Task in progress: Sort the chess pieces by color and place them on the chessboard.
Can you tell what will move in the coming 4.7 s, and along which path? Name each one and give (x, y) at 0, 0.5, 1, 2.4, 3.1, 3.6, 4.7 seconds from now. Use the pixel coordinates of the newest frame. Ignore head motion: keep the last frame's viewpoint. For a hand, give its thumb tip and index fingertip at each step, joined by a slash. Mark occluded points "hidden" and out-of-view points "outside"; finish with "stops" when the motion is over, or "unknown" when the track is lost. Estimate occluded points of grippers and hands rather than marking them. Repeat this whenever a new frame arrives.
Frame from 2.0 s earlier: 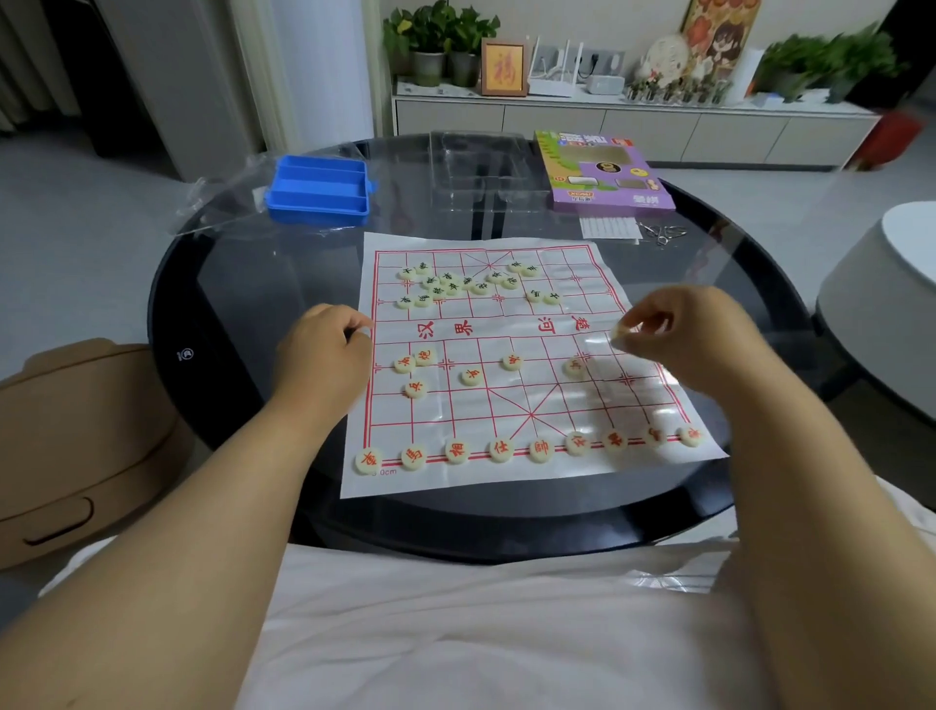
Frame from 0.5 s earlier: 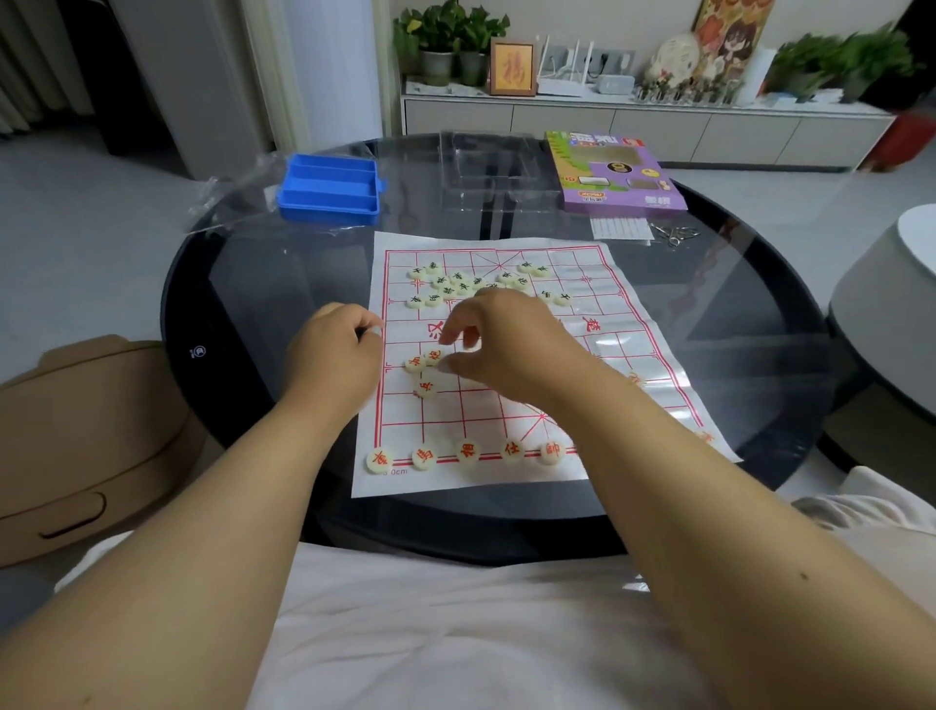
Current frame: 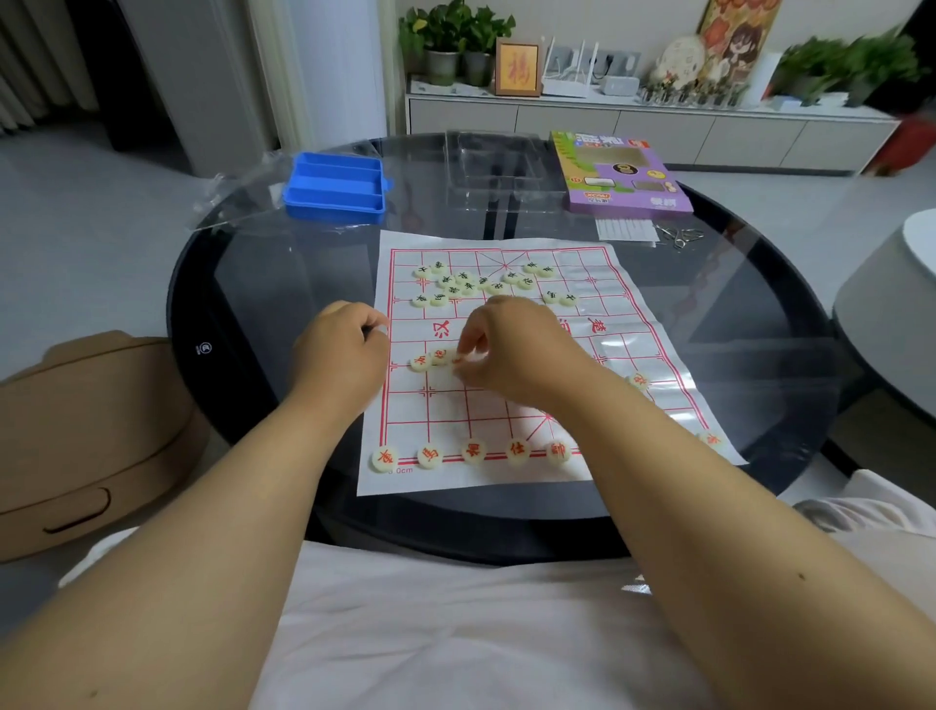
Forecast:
round chess piece with red character: (442, 356) (442, 356) (441, 358) (428, 389) stops
round chess piece with red character: (420, 362) (420, 362) (420, 362) (398, 365) stops
left hand: (376, 314)/(384, 327) (379, 315)/(383, 327) (377, 314)/(383, 321) (358, 306)/(371, 306) (374, 313)/(380, 314) stops
right hand: (451, 362)/(453, 350) (455, 354)/(457, 337) (433, 363)/(433, 341) (431, 362)/(395, 344) (502, 343)/(471, 346) (476, 358)/(445, 349) (523, 358)/(516, 335)

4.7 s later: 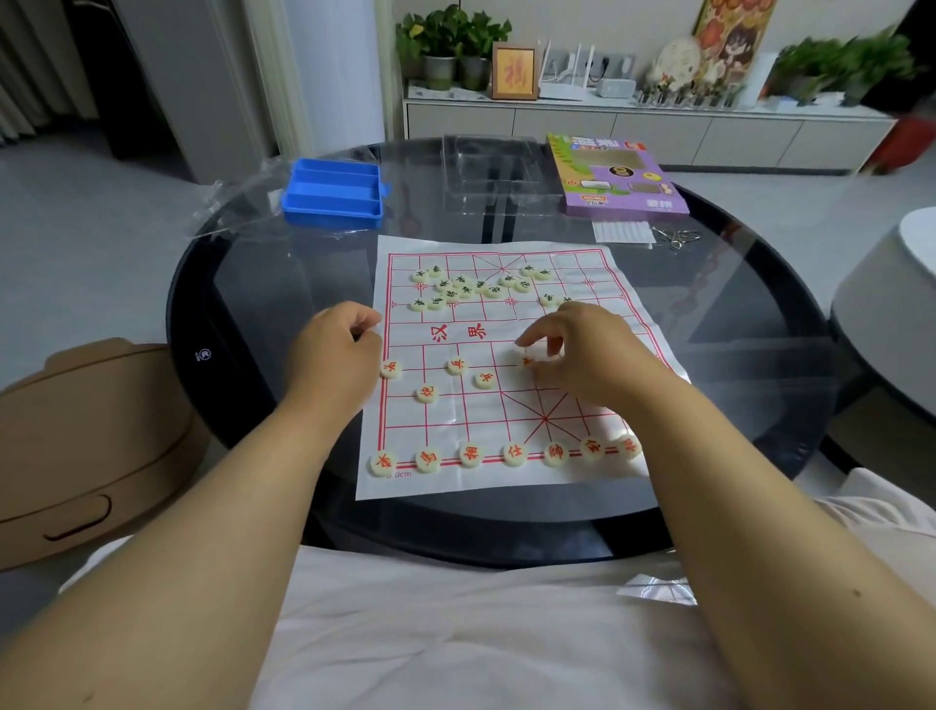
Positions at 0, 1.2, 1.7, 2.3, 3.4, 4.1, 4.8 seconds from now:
round chess piece with red character: (486, 379) (607, 336) (595, 354) stops
round chess piece with red character: (589, 372) (589, 372) (589, 372) (587, 371) (606, 328) (657, 351) hidden
right hand: (520, 361)/(514, 338) (600, 342)/(601, 330) (609, 359)/(582, 348) (589, 377)/(563, 361) (604, 338)/(598, 317) (656, 356)/(649, 343) (626, 364)/(607, 349)

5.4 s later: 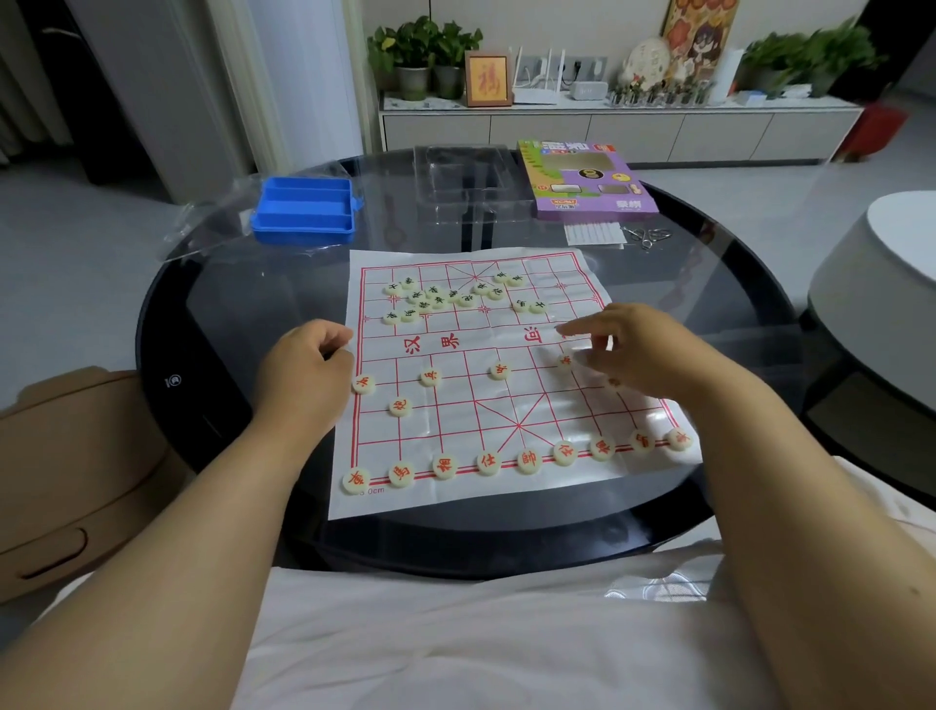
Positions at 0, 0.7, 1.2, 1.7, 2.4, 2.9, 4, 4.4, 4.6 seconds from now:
round chess piece with green character: (424, 306) (424, 306) (424, 306) (424, 306) (424, 306) (440, 275) (468, 257) stops
left hand: (348, 339)/(353, 341) (339, 310)/(347, 311) stops
right hand: (573, 349)/(551, 323) (534, 283)/(524, 273) (507, 244)/(502, 246) (510, 256)/(516, 258) (448, 299)/(437, 285) (432, 271)/(437, 266) (483, 243)/(480, 231) (498, 263)/(497, 257) (476, 282)/(470, 274)

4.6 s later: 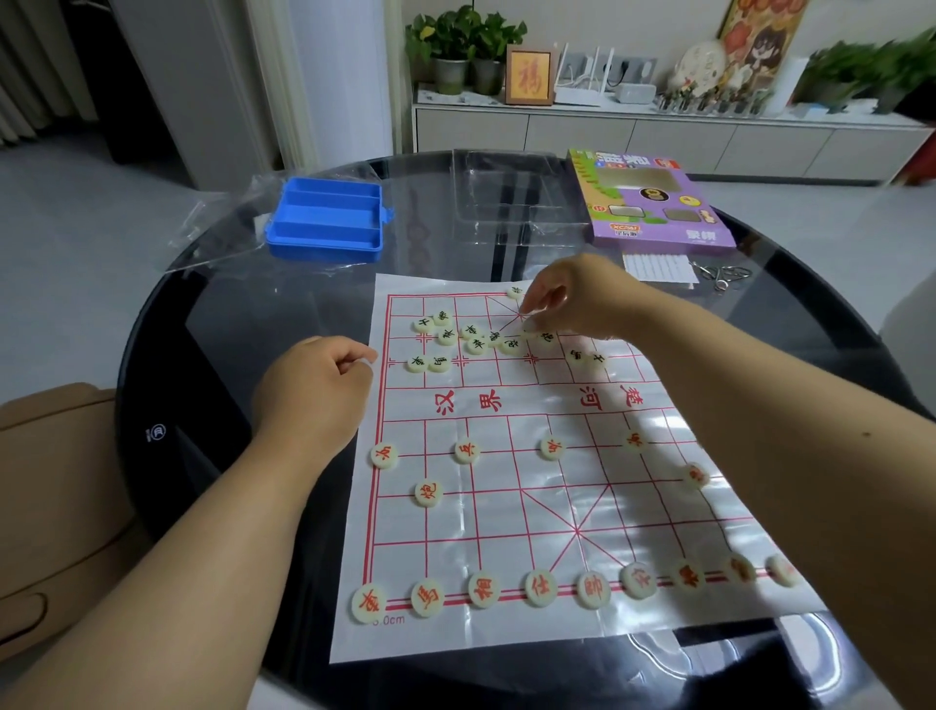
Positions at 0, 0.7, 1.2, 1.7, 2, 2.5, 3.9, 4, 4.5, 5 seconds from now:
round chess piece with green character: (424, 325) (424, 324) (434, 298) (552, 282) (545, 291) stops
round chess piece with green character: (598, 360) (598, 360) (598, 360) (598, 360) (598, 360) (598, 360) (486, 293) (485, 295) hidden hidden
right hand: (524, 325)/(517, 313) (423, 322)/(423, 305) (424, 299)/(429, 292) (545, 279)/(552, 279) (545, 302)/(544, 290) (573, 311)/(573, 306) (486, 289)/(484, 280) (483, 292)/(481, 282) (470, 289)/(454, 276) (453, 315)/(432, 308)

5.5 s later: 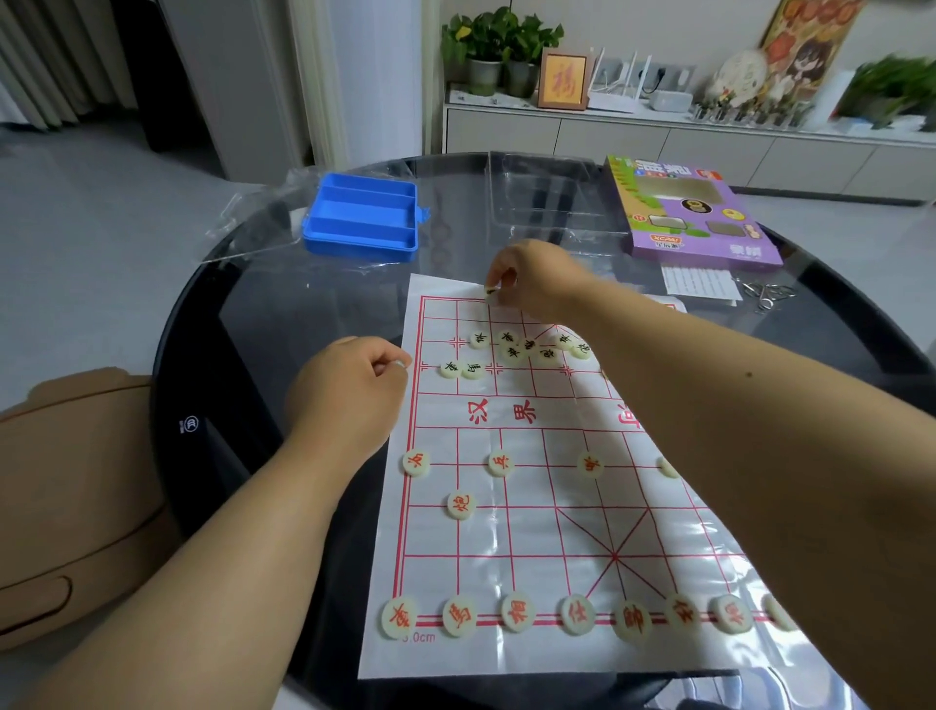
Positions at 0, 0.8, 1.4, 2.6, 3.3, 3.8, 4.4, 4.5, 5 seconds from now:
round chess piece with green character: (472, 369) (472, 369) (475, 363) (455, 300) stops
round chess piece with green character: (450, 369) (450, 369) (450, 369) (450, 369) (435, 291) (428, 299) stops
right hand: (493, 294)/(488, 283) (516, 296)/(507, 287) (473, 364)/(470, 349) (456, 357)/(440, 338) (428, 294)/(435, 285) (418, 291)/(428, 284) (578, 266)/(580, 275) (594, 276)/(597, 289) (589, 318)/(590, 318)

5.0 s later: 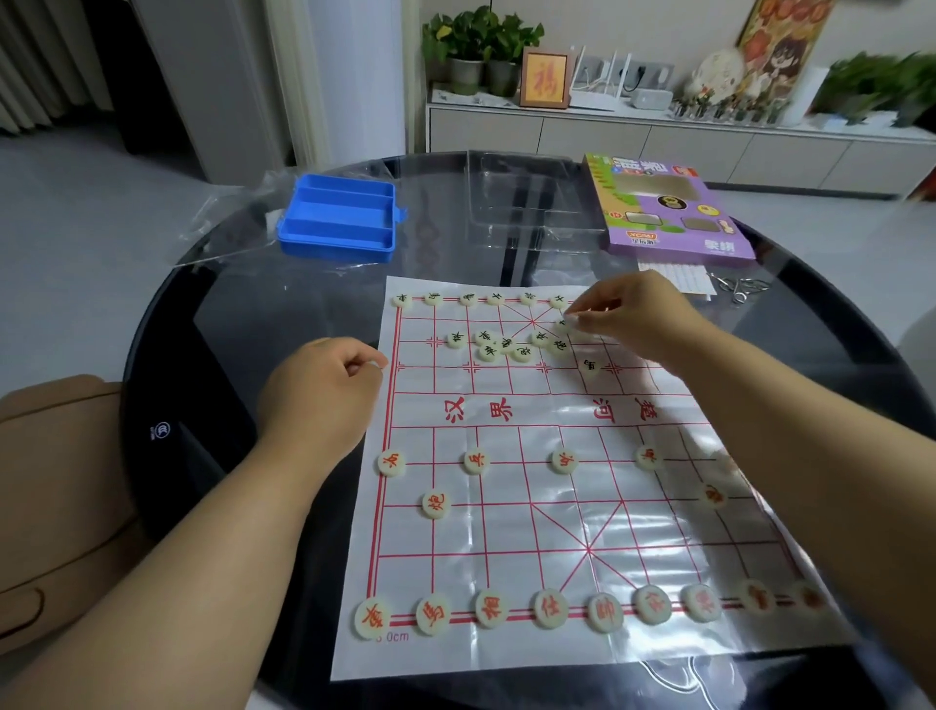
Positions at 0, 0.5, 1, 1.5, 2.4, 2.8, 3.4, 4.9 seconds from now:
round chess piece with green character: (506, 345) (506, 345) (602, 295) (591, 301) (589, 301) (587, 302) (587, 302) hidden
right hand: (565, 314)/(567, 314) (494, 343)/(500, 330) (599, 294)/(601, 293) (581, 299)/(591, 292) (507, 326)/(497, 313) (570, 281)/(565, 277) (605, 338)/(596, 330) (515, 322)/(501, 302)

